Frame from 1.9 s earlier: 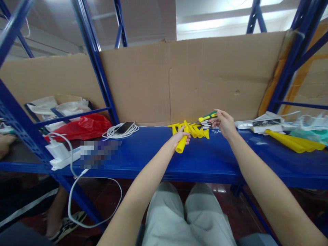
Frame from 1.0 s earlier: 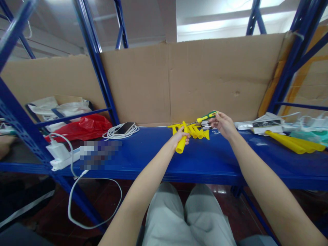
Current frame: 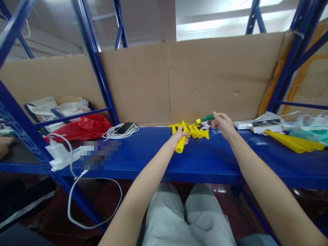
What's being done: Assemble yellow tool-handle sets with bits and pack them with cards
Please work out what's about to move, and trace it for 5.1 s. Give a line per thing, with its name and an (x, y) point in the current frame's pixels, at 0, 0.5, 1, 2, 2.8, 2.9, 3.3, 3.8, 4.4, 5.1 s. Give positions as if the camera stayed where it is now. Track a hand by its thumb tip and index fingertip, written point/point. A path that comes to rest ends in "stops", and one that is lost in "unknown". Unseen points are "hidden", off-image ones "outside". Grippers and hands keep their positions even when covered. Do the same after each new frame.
green and yellow screwdriver: (204, 119) (204, 118) (205, 119) (205, 119) (205, 119) (205, 119) (206, 120) (205, 118) (206, 119) (203, 134)
left hand: (189, 135)/(183, 125) (188, 136)/(184, 126) (190, 136)/(185, 126) (191, 135)/(184, 125) (190, 135)/(185, 125) (190, 135)/(184, 125) (191, 136)/(185, 125) (190, 133)/(183, 122) (183, 130)/(178, 121) (188, 136)/(179, 125)
right hand: (212, 111)/(214, 116) (213, 110)/(213, 114) (215, 110)/(216, 114) (214, 111)/(215, 113) (214, 110)/(216, 116) (214, 110)/(217, 117) (215, 109)/(219, 117) (212, 110)/(214, 116) (213, 113)/(216, 117) (205, 131)/(204, 130)

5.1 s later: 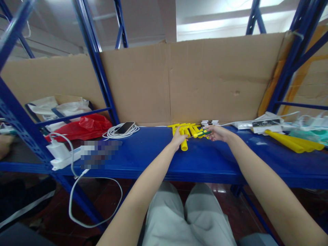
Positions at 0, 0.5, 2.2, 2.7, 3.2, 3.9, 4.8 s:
yellow T-shaped scraper handle: (183, 140) (185, 142) (185, 143) (185, 143) (184, 141) (175, 129) (186, 133)
black and white folded packaging card: (210, 122) (210, 122) (209, 119) (208, 111) (205, 112) (194, 118) (182, 127)
left hand: (188, 136)/(179, 125) (190, 137)/(181, 126) (184, 135)/(185, 131) (183, 134)/(184, 130) (185, 136)/(183, 137) (176, 125)/(175, 127) (177, 124)/(177, 124)
right hand: (206, 131)/(204, 130) (208, 139)/(204, 136) (213, 120)/(217, 117) (207, 116)/(210, 115) (208, 115)/(208, 118) (200, 120)/(202, 121) (188, 128)/(193, 129)

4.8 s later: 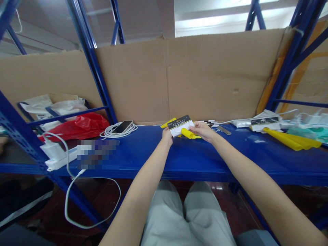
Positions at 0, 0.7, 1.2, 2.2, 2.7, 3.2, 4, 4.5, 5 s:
yellow T-shaped scraper handle: (184, 132) (194, 136) (195, 138) (209, 138) (277, 130) (276, 135) (279, 140) stops
black and white folded packaging card: (180, 126) (184, 121) (184, 126) (190, 124) (261, 119) (264, 123) (264, 126) stops
left hand: (175, 123)/(175, 123) (175, 119)/(180, 122) (179, 127)/(175, 122) (177, 128)/(174, 124) (177, 130)/(175, 126) (178, 131)/(175, 127) (174, 134)/(171, 128) (174, 134)/(173, 130) (173, 133)/(172, 132)
right hand: (186, 127)/(192, 127) (188, 123)/(194, 124) (190, 126)/(191, 124) (196, 133)/(191, 133) (257, 117)/(252, 115) (275, 130)/(266, 128) (242, 116)/(240, 113) (219, 127)/(216, 125) (217, 128)/(213, 128)

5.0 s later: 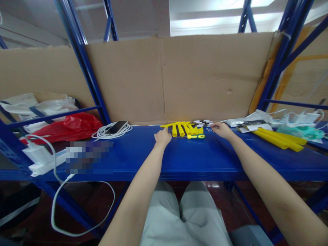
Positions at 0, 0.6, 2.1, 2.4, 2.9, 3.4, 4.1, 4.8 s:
yellow T-shaped scraper handle: (166, 129) (159, 138) (179, 138) (179, 138) (179, 138) (179, 139) (179, 139) (175, 136)
thin metal blade: hidden hidden (218, 129) (218, 129) (219, 129) (219, 129) (208, 124) (187, 128)
left hand: (169, 133)/(168, 132) (167, 136)/(168, 131) (184, 139)/(185, 138) (185, 140)/(186, 138) (185, 140)/(186, 138) (185, 140)/(186, 138) (184, 139)/(185, 137) (180, 136)/(181, 133)
right hand: (212, 128)/(208, 128) (212, 128)/(209, 128) (224, 131)/(225, 130) (223, 131)/(226, 130) (217, 127)/(226, 130) (222, 129)/(223, 130) (207, 120)/(206, 121) (192, 132)/(195, 135)

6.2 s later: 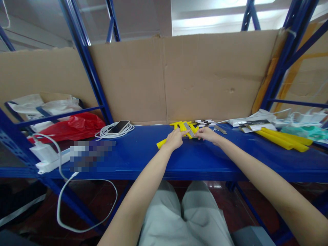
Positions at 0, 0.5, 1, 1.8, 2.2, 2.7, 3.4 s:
small yellow clamp plate: hidden (201, 131) (202, 130) (202, 130) (205, 127) (202, 123) (192, 132)
right hand: (194, 135)/(195, 137) (202, 124)/(201, 126) (202, 132)/(205, 134) (206, 132)/(209, 132) (209, 124)/(208, 125) (202, 118)/(203, 120) (188, 129)/(197, 130)

